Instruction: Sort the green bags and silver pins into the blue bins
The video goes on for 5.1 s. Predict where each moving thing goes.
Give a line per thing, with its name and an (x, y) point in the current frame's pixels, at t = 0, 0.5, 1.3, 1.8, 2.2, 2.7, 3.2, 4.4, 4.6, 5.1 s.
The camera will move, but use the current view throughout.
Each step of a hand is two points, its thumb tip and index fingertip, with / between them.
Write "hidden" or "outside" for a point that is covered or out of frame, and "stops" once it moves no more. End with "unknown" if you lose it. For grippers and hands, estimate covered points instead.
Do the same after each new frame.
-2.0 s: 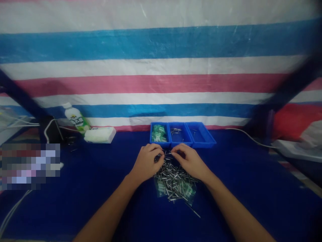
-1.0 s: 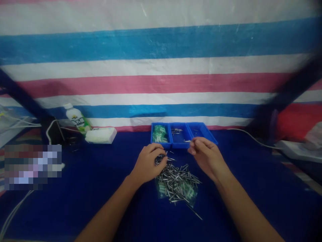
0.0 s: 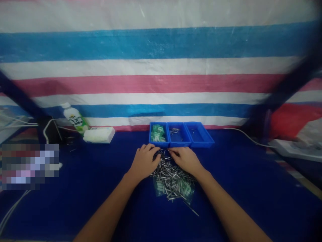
silver pin: hidden hidden hidden hidden (177, 150) (181, 136) hidden hidden hidden hidden
left hand: (159, 154)/(161, 149) (162, 156)/(161, 149) (162, 157)/(161, 154) (162, 157)/(161, 153) (161, 155)/(160, 152) (157, 152)/(157, 150) (155, 153)/(159, 150) (162, 155)/(163, 157) (163, 156)/(164, 159) (164, 154)/(164, 155)
right hand: (172, 152)/(167, 151) (170, 153)/(169, 155) (179, 157)/(171, 153) (181, 158)/(172, 154) (178, 150)/(176, 145) (186, 137)/(186, 143) (171, 155)/(166, 154) (172, 150)/(169, 151) (169, 155)/(164, 153) (177, 149)/(176, 148)

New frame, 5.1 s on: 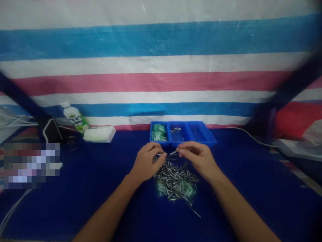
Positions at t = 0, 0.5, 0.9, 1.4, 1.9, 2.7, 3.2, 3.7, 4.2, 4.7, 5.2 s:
silver pin: hidden hidden hidden hidden hidden hidden (174, 155) (169, 151) (167, 156) (193, 142) hidden
left hand: (165, 154)/(165, 155) (162, 150)/(162, 152) (161, 150)/(162, 152) (160, 151)/(161, 153) (160, 151)/(161, 152) (161, 152)/(163, 154) (165, 156)/(166, 156) (164, 153)/(165, 157) (166, 158)/(167, 162) (160, 149)/(160, 152) (160, 148)/(159, 152)
right hand: (179, 150)/(178, 148) (179, 147)/(178, 147) (177, 155)/(169, 154) (184, 158)/(174, 152) (185, 146)/(184, 145) (181, 162)/(174, 162) (176, 154)/(172, 154) (175, 151)/(174, 150) (171, 159)/(168, 158) (198, 139)/(199, 136) (191, 138)/(195, 147)

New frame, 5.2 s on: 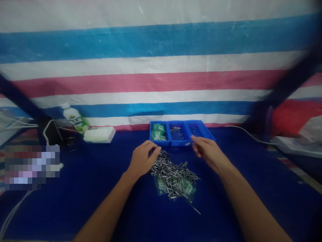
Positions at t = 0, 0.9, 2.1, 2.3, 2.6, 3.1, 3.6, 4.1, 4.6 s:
silver pin: hidden hidden hidden hidden hidden (173, 155) (168, 153) (184, 145) hidden
left hand: (159, 147)/(158, 151) (161, 149)/(160, 152) (161, 151)/(160, 154) (161, 151)/(161, 154) (162, 152)/(161, 154) (166, 156)/(165, 155) stops
right hand: (190, 137)/(194, 146) (180, 145)/(179, 145) (183, 161)/(179, 160) (184, 163)/(178, 162) (177, 163)/(176, 166) (178, 149)/(176, 152) (172, 148)/(174, 155) (186, 142)/(184, 143) (179, 147)/(177, 145)

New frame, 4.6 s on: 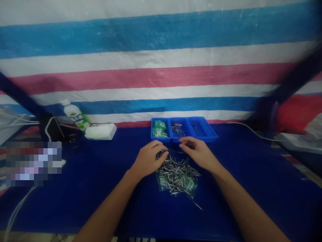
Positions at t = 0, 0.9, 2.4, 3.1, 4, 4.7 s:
left hand: (167, 152)/(168, 152) (171, 156)/(171, 151) (160, 150)/(165, 148) (163, 152)/(167, 149) (168, 152)/(166, 154) (165, 150)/(165, 147)
right hand: (180, 144)/(178, 141) (176, 147)/(173, 143) (174, 150)/(166, 146) (177, 151)/(176, 153) (174, 148)/(172, 150) (181, 138)/(182, 142)

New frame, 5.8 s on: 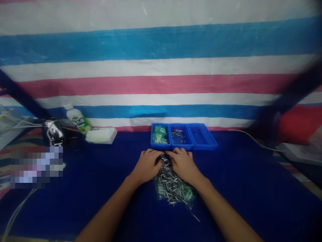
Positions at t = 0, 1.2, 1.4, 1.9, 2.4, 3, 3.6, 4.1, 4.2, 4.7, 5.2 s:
silver pin: hidden (175, 155) (179, 161) (218, 164) hidden hidden hidden hidden hidden hidden hidden
silver pin: hidden hidden hidden hidden hidden hidden (168, 153) (163, 151) (163, 151) (179, 137) hidden
left hand: (161, 159)/(166, 155) (174, 155)/(174, 156) (179, 163)/(175, 156) (158, 178)/(160, 177) (148, 184)/(152, 180) (163, 155)/(166, 154) (166, 157)/(167, 157) (163, 153)/(161, 156) (163, 154)/(161, 157) (160, 151)/(159, 153) (155, 150)/(156, 155)
right hand: (173, 156)/(165, 152) (174, 160)/(172, 150) (181, 166)/(174, 153) (215, 155)/(222, 171) (197, 159)/(194, 160) (170, 159)/(167, 159) (169, 149)/(167, 148) (167, 156)/(160, 151) (167, 158)/(160, 151) (187, 136)/(183, 138) (185, 135)/(187, 146)

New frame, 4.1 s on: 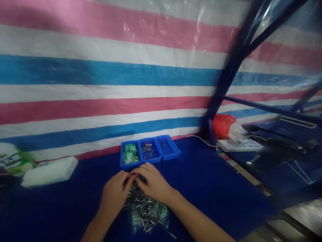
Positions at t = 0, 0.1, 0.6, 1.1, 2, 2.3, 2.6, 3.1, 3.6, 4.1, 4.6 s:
silver pin: (133, 174) (133, 174) (146, 156) hidden hidden hidden hidden hidden hidden hidden hidden
left hand: (133, 176)/(132, 181) (134, 178)/(133, 182) (129, 175)/(130, 177) (124, 176)/(126, 181) (126, 176)/(127, 181) (131, 178)/(132, 180) (133, 181)/(135, 180) (135, 181)/(136, 181) (134, 179)/(135, 180) (131, 178)/(133, 178) (129, 180)/(131, 181)
right hand: (138, 180)/(130, 176) (138, 181)/(130, 176) (152, 154)/(151, 156) (152, 152)/(156, 163) (153, 152)/(153, 157) (142, 185)/(143, 177) (143, 183)/(141, 179) (145, 179)/(138, 177) (143, 172)/(140, 172) (139, 175)/(139, 176) (145, 170)/(143, 167)

